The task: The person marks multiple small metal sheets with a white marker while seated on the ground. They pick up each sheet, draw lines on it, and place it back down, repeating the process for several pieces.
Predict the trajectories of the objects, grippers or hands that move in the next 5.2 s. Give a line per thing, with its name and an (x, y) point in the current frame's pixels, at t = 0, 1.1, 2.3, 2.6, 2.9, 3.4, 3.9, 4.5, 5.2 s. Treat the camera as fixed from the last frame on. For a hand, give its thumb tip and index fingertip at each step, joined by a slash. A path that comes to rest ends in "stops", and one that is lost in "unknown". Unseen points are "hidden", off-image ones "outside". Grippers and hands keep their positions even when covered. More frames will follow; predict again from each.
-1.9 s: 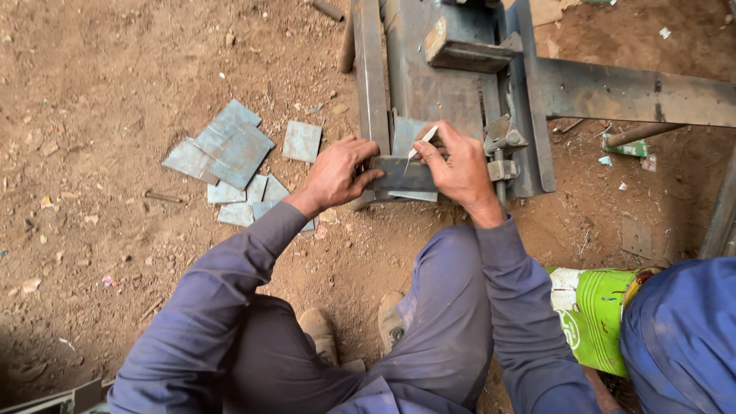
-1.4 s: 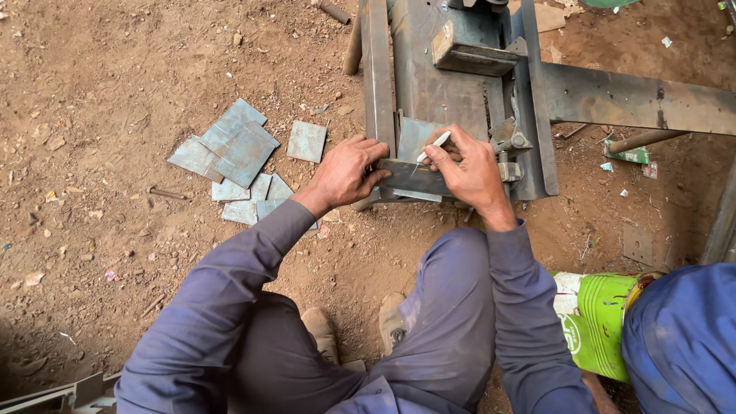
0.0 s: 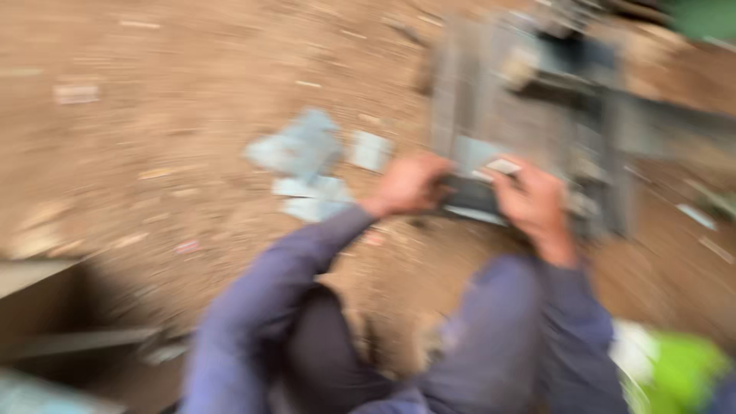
white chalk marker: (501, 167) (517, 165) (507, 180) (505, 185) (499, 182) hidden hidden (494, 180) (457, 200)
small blue-grey metal sheet: (469, 195) (425, 164) (313, 193) stops
small blue-grey metal sheet: (475, 163) (475, 163) (472, 185) (472, 186) (469, 190) (455, 192) (466, 175) (460, 177) (455, 180)
small tape measure: hidden hidden hidden (434, 208) (431, 207) (426, 190) (413, 181) (411, 176) (437, 191)
left hand: (449, 192)/(450, 168) (389, 146)/(392, 121) (439, 207)/(429, 180) (446, 229)/(439, 205) (448, 226)/(442, 216) (440, 207)/(424, 191) (428, 190)/(427, 163) (426, 184)/(415, 172) (458, 235)/(438, 166)
right hand: (492, 174)/(494, 164) (512, 161)/(514, 166) (494, 180)/(506, 174) (496, 188)/(506, 181) (478, 188)/(493, 171) (451, 220)/(453, 171) (461, 204)/(465, 164) (477, 185)/(489, 169) (438, 208)/(431, 201)

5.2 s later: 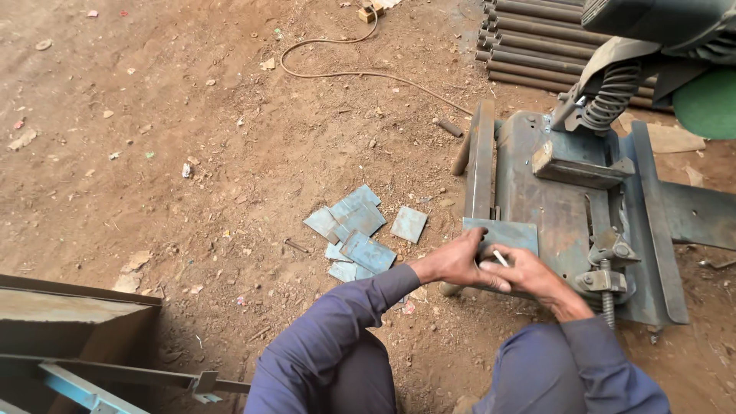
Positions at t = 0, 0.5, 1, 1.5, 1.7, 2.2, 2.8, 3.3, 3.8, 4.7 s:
white chalk marker: (500, 258) (576, 220) (557, 221) (516, 221) (512, 204) (499, 216) (508, 215) (514, 222) (509, 220) (488, 218)
small tape measure: (482, 250) (472, 210) (454, 212) (461, 210) (462, 210) (463, 212) (464, 211) (465, 211) (455, 217) (456, 220)
left hand: (502, 288)/(482, 229) (480, 221)/(473, 209) (462, 216)/(455, 213) (469, 214)/(460, 213) (470, 215)/(461, 214) (470, 216)/(462, 214) (470, 215)/(462, 214) (472, 214)/(464, 210) (474, 224)/(461, 227) (473, 229)/(461, 229)
right hand: (483, 263)/(477, 258) (548, 218)/(552, 212) (534, 214)/(541, 210) (521, 207)/(518, 201) (505, 203)/(505, 201) (499, 218)/(506, 213) (497, 219)/(497, 217) (518, 219)/(521, 218) (513, 215)/(516, 216) (496, 222)/(493, 215)

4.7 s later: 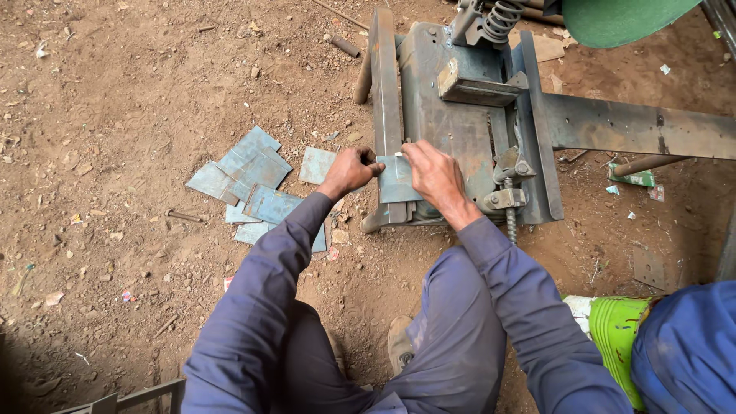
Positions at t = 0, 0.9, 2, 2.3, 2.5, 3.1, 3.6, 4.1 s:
white chalk marker: (400, 154) (440, 150) (429, 160) (425, 159) (429, 155) (431, 161) (444, 158) (439, 150)
small blue-grey metal sheet: (406, 179) (421, 184) (419, 187) (420, 188) (421, 188) (422, 187) (424, 184) (423, 174)
small tape measure: (366, 158) (379, 165) (379, 171) (382, 174) (382, 174) (382, 174) (382, 166) (403, 202)
left hand: (385, 166)/(372, 167) (395, 178)/(391, 161) (398, 183)/(396, 161) (398, 186)/(400, 167) (398, 185)/(400, 164) (397, 183)/(398, 164) (396, 177)/(393, 161) (425, 164)/(420, 172)
right hand: (408, 156)/(405, 149) (443, 147)/(443, 142) (429, 158)/(433, 150) (424, 156)/(428, 147) (429, 153)/(431, 146) (429, 160)/(433, 152) (445, 153)/(447, 147) (437, 149)/(442, 141)

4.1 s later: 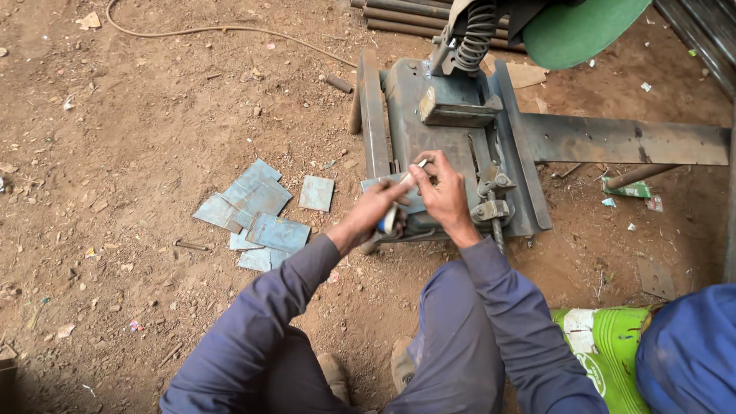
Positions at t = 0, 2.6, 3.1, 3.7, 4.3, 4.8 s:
small blue-grey metal sheet: (405, 192) (405, 192) (399, 195) (459, 151) (458, 140) (494, 110)
left hand: (406, 183)/(404, 191) (432, 411)/(428, 391) (389, 282)/(388, 266) (437, 209)/(443, 176) (430, 142)/(429, 132) (466, 113)/(464, 102)
right hand: (415, 167)/(419, 160) (424, 240)/(422, 221) (398, 197)/(394, 166) (451, 158)/(461, 155) (529, 154)/(531, 141) (539, 309)/(516, 310)

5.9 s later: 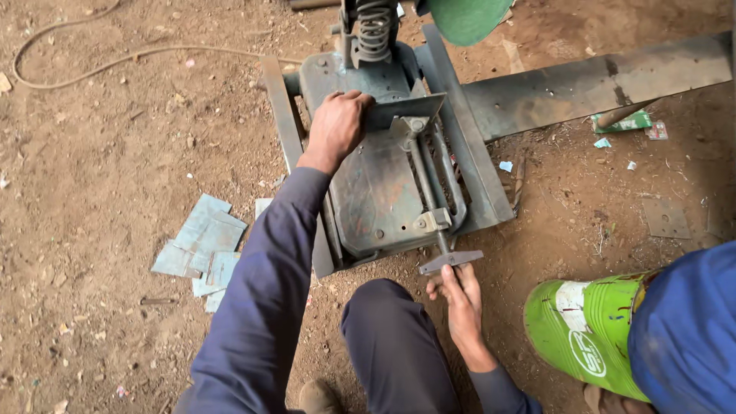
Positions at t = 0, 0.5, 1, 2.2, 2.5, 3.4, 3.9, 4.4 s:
small blue-grey metal sheet: (398, 112) (401, 111) (402, 110) (414, 105) stops
left hand: (360, 116)/(369, 108) (364, 116)/(369, 106) (360, 118)/(373, 96) (370, 118)/(384, 91) (374, 115)/(381, 100) (377, 110)/(378, 104) (373, 111)/(374, 106) (381, 109)/(379, 101)
right hand: (447, 268)/(442, 266) (441, 252)/(438, 243) (453, 252)/(444, 249) (450, 249)/(441, 247) (449, 251)/(442, 248) (448, 251)/(437, 249) (448, 249)/(436, 248) (449, 250)/(431, 254)

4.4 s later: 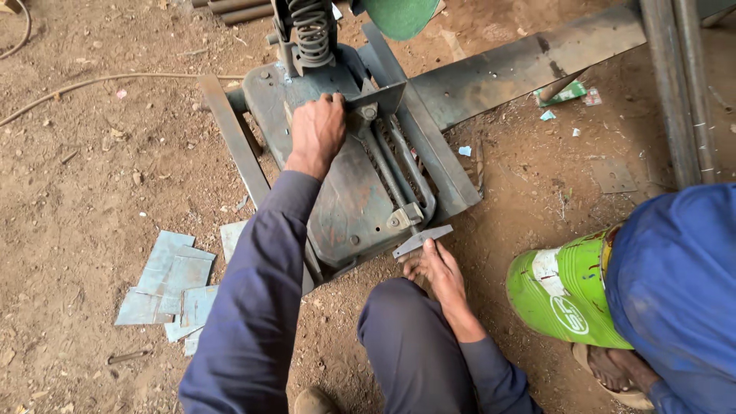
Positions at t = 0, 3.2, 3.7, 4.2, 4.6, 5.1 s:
chop saw head with green disc: (394, 16) (357, 29) (361, 36) (359, 33) (361, 28) (379, 28)
right hand: (430, 241)/(412, 249) (439, 7)/(437, 12) (442, 12)/(445, 20) (438, 2)/(447, 2) (429, 0)/outside unknown

